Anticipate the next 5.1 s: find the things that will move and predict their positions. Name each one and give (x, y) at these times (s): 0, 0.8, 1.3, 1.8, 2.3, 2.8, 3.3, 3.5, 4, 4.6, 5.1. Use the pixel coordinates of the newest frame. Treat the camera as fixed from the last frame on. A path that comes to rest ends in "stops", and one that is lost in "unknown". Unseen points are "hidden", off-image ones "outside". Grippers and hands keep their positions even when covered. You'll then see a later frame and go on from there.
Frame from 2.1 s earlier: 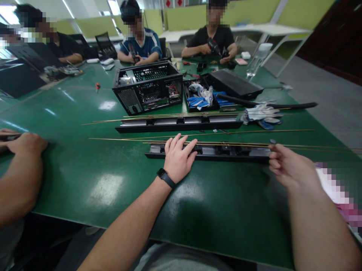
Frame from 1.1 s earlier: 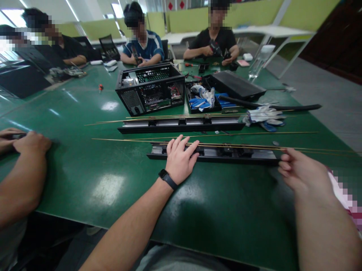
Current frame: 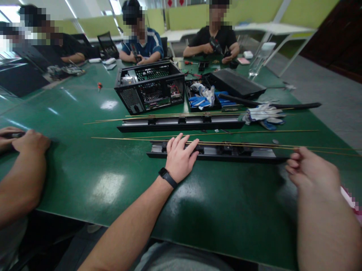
long thin brass rod: (255, 145) (254, 146) (254, 146) (253, 146) (252, 146) (243, 146) (233, 145) (232, 145) (223, 144) (219, 145) (210, 144)

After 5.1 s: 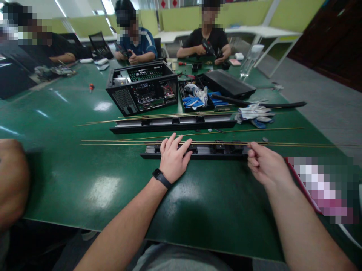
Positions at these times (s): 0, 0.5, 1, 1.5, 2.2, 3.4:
long thin brass rod: (204, 144) (196, 144) (190, 144) (176, 144) (164, 145) (156, 145)

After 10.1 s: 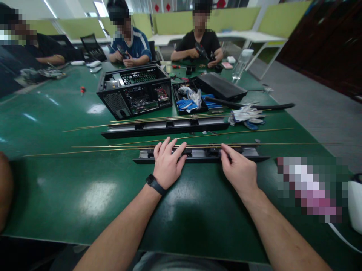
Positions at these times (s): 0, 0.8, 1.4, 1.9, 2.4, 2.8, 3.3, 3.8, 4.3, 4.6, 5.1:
long thin brass rod: hidden (145, 149) (146, 149) (148, 149) (148, 149) (150, 149) (152, 148) (153, 148) (153, 148) (162, 148) (171, 148)

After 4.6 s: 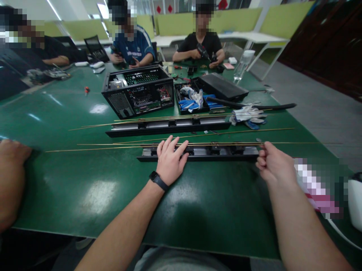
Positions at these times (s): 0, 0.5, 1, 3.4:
long thin brass rod: (165, 146) (174, 146) (185, 146) (213, 145)

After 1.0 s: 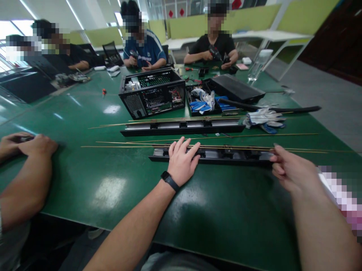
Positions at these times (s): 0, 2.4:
long thin brass rod: (195, 148) (225, 148)

